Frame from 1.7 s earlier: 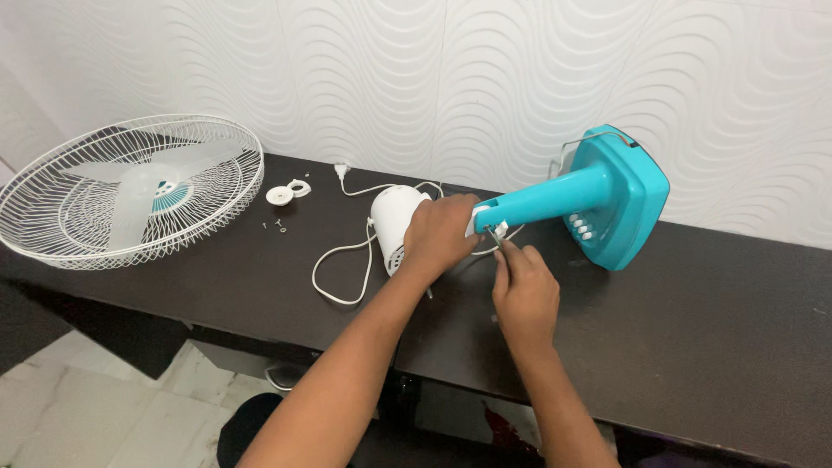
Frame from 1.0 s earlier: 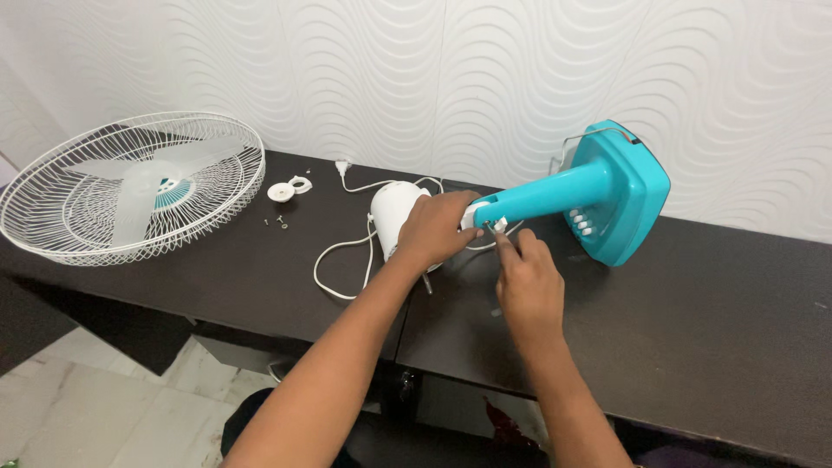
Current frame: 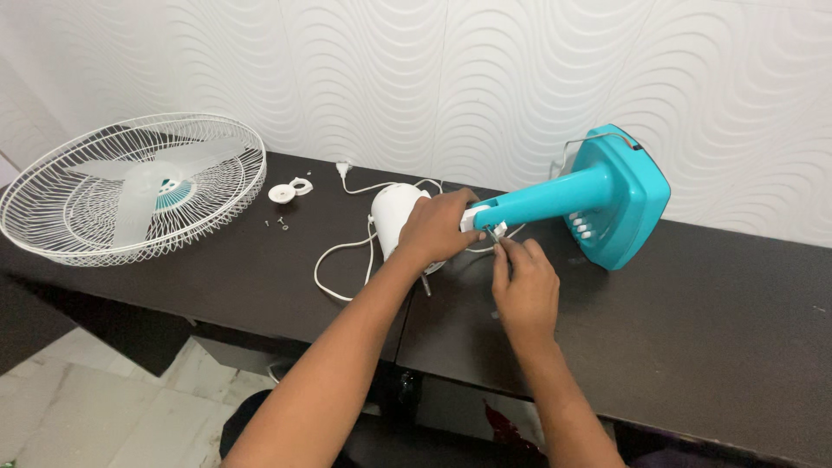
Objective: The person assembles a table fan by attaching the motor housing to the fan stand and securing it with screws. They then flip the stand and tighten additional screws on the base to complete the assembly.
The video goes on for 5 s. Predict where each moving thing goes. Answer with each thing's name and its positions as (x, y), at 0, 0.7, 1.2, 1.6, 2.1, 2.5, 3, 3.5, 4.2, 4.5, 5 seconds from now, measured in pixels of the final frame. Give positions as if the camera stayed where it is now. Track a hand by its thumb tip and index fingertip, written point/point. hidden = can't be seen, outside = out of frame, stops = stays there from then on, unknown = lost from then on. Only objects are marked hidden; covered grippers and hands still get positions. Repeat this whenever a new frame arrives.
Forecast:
right hand: (498, 248)/(502, 240) (503, 268)/(500, 244) (498, 260)/(498, 259) (497, 256)/(498, 252) (496, 254)/(499, 249) (492, 252)/(498, 250) (493, 255)/(500, 245) (494, 256)/(500, 241) (498, 252)/(501, 252) (496, 259)/(501, 244) (492, 258)/(501, 243)

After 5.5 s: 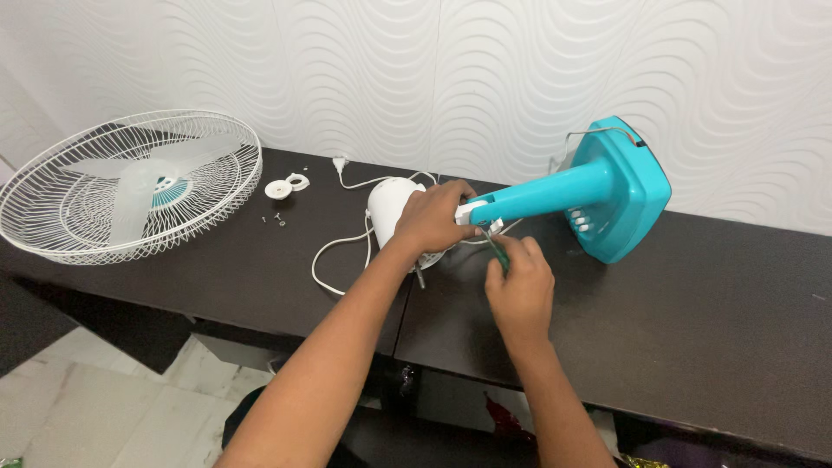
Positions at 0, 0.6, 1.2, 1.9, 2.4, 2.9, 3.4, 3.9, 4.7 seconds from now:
green-handled screwdriver: (497, 251) (503, 274) (499, 278) (508, 270) (482, 232) (478, 233) (480, 234) (480, 242) (445, 267)
left hand: (480, 237)/(470, 200) (479, 235)/(467, 195) (481, 235)/(469, 194) (486, 203)/(467, 198) (487, 207)/(467, 206) (485, 212)/(466, 209) (487, 215)/(468, 206) (477, 206)/(470, 189) (401, 271)/(405, 260)
right hand: (499, 258)/(498, 236) (495, 273)/(492, 269) (492, 267)/(488, 268) (502, 264)/(499, 262) (482, 237)/(495, 221) (477, 240)/(489, 231) (478, 241)/(490, 232) (477, 246)/(488, 235) (416, 273)/(422, 255)

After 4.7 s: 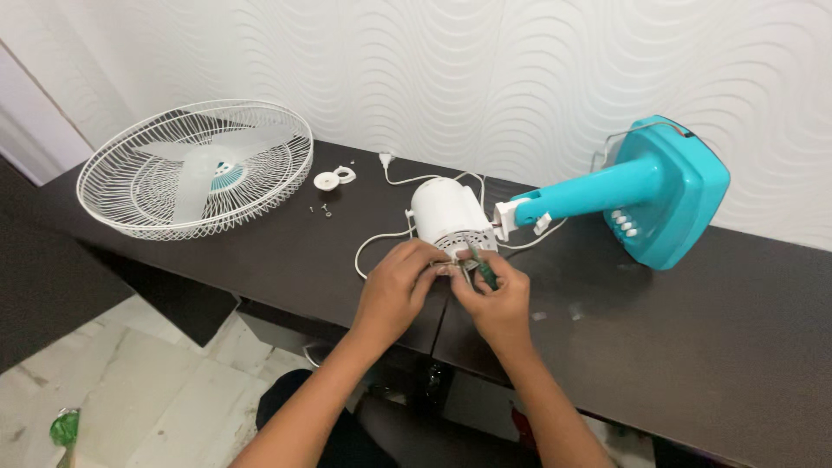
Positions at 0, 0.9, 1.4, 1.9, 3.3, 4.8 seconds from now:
green-handled screwdriver: (482, 265) (419, 290) (421, 291) (510, 268) (541, 257) (550, 249)
long metal bolt: (443, 264) (305, 209) stops
left hand: (437, 266)/(441, 256) (310, 214)/(303, 208) (312, 211)/(300, 199) (397, 229)/(387, 204) (519, 230)/(527, 201) (516, 231)/(524, 199)
right hand: (451, 269)/(458, 251) (405, 298)/(409, 281) (406, 298)/(409, 285) (495, 263)/(490, 258) (547, 224)/(524, 237) (531, 239)/(542, 233)

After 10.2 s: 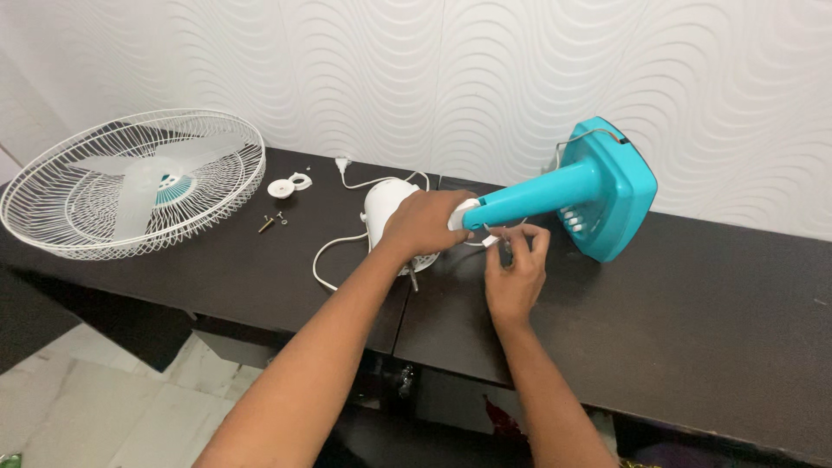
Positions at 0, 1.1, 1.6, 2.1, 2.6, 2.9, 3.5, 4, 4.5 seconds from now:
teal fan stand with white motor and cord: (541, 192) (548, 206) (548, 206) (548, 206) (548, 206) (548, 206) (550, 210) (543, 226) (501, 218)
green-handled screwdriver: (504, 248) (485, 257) (470, 266) (442, 283) (442, 283) (505, 271) (659, 236) (637, 296) (643, 290)
screw with white wing knob: (490, 241) (449, 241) (406, 251) (287, 228) (272, 231) (266, 234) stops
left hand: (469, 236)/(474, 201) (436, 255)/(441, 237) (399, 257)/(399, 245) (280, 234)/(278, 226) (271, 232)/(267, 223) (368, 244)/(348, 214) (457, 276)/(428, 210) (434, 245)/(423, 181) (492, 255)/(472, 208)
right hand: (494, 244)/(497, 231) (446, 253)/(453, 236) (437, 261)/(438, 254) (419, 277)/(418, 270) (420, 279)/(418, 268) (479, 262)/(483, 247) (617, 237)/(653, 230) (598, 285)/(635, 283) (527, 303)/(554, 286)

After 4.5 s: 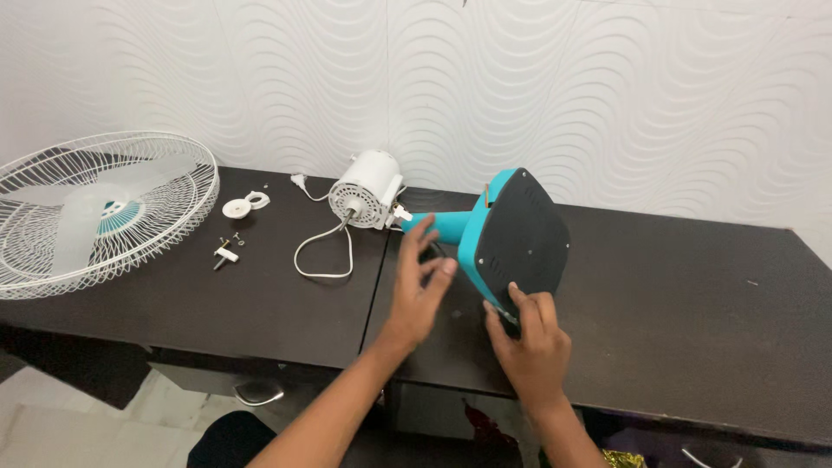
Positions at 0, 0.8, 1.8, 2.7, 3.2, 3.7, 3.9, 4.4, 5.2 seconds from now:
teal fan stand with white motor and cord: (455, 227) (457, 242) (449, 264) (449, 288) (439, 292) (451, 278) (470, 295) (419, 253) (399, 223)
green-handled screwdriver: (593, 285) (601, 276) (536, 335) (546, 335) (546, 260) (544, 295) (566, 321) (515, 267) (529, 220)
left hand: (451, 263)/(430, 220) (492, 302)/(467, 245) (433, 268)/(431, 210) (439, 299)/(393, 243) (453, 255)/(445, 220) (455, 279)/(438, 237) (473, 309)/(457, 259) (376, 246)/(379, 208) (378, 248)/(391, 211)
right hand: (489, 307)/(512, 288) (589, 273)/(595, 265) (495, 345)/(501, 331) (518, 333)/(525, 319) (540, 271)/(542, 254) (509, 289)/(517, 284) (526, 312)/(533, 312) (503, 257)/(491, 281) (490, 230)/(528, 203)

